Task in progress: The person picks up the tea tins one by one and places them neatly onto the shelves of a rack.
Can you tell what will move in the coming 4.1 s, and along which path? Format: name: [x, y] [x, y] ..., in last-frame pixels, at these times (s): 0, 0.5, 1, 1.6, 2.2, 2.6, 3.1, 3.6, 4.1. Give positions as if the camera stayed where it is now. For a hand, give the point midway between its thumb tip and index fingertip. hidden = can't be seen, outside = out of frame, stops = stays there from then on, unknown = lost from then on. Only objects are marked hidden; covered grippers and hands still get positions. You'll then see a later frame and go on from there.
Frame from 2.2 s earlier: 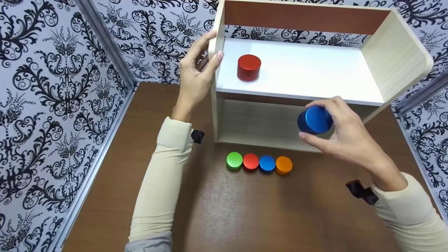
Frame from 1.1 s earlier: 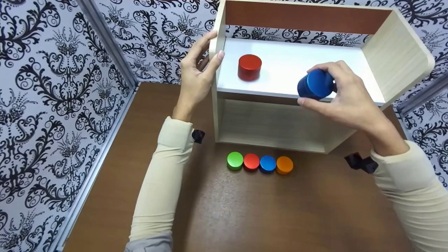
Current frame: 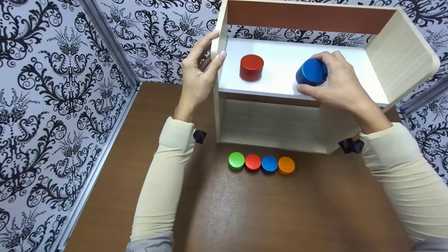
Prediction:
blue tea tin: [311, 73] [306, 74] [301, 73] [291, 71] [283, 69] [281, 68] stops
right hand: [305, 75] [300, 76] [297, 75] [287, 73] [280, 71] [278, 70] stops

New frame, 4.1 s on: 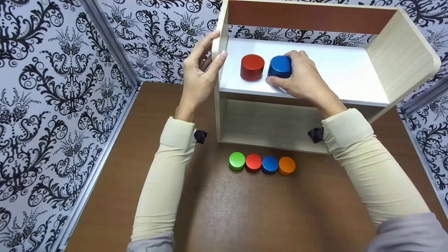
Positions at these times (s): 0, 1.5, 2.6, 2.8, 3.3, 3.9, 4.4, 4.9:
right hand: [277, 69] [277, 70] [294, 79] [298, 83] [307, 94] [310, 117] [307, 131] [305, 142]

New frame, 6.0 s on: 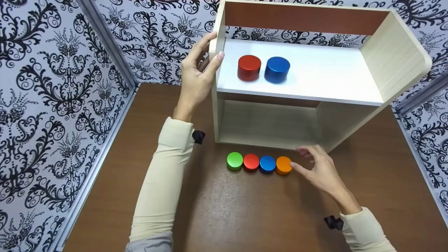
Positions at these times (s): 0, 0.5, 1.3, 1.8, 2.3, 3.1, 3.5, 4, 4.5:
right hand: [295, 159] [295, 164] [293, 170] [294, 172] [290, 172] [283, 169] stops

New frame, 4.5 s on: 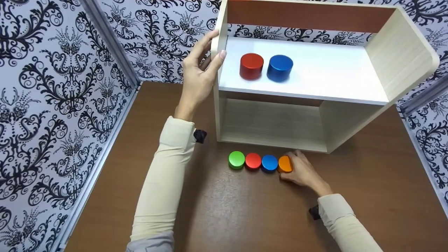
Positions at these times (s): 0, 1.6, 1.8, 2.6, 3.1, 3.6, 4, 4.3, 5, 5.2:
orange tea tin: [286, 165] [295, 155] [297, 153] [307, 143] [313, 136] [320, 127] [324, 119] [327, 108] [330, 88] [329, 82]
right hand: [286, 166] [292, 158] [294, 157] [302, 146] [306, 139] [312, 130] [315, 121] [318, 111] [320, 92] [321, 86]

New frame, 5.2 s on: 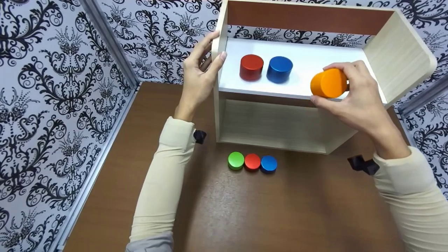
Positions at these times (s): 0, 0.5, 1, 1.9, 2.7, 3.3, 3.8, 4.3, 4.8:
orange tea tin: [328, 83] [326, 77] [323, 76] [317, 75] [310, 73] stops
right hand: [320, 87] [319, 80] [317, 78] [313, 77] [306, 76] stops

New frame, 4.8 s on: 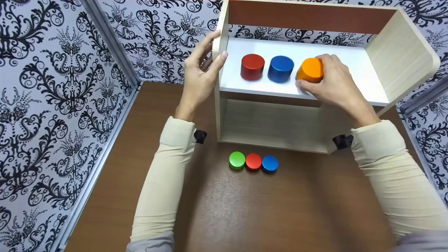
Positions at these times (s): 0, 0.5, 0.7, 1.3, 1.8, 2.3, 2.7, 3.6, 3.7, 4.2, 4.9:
right hand: [307, 73] [306, 73] [305, 73] [305, 73] [306, 72] [309, 70] [313, 73] [327, 87] [327, 91] [324, 107] [309, 133]

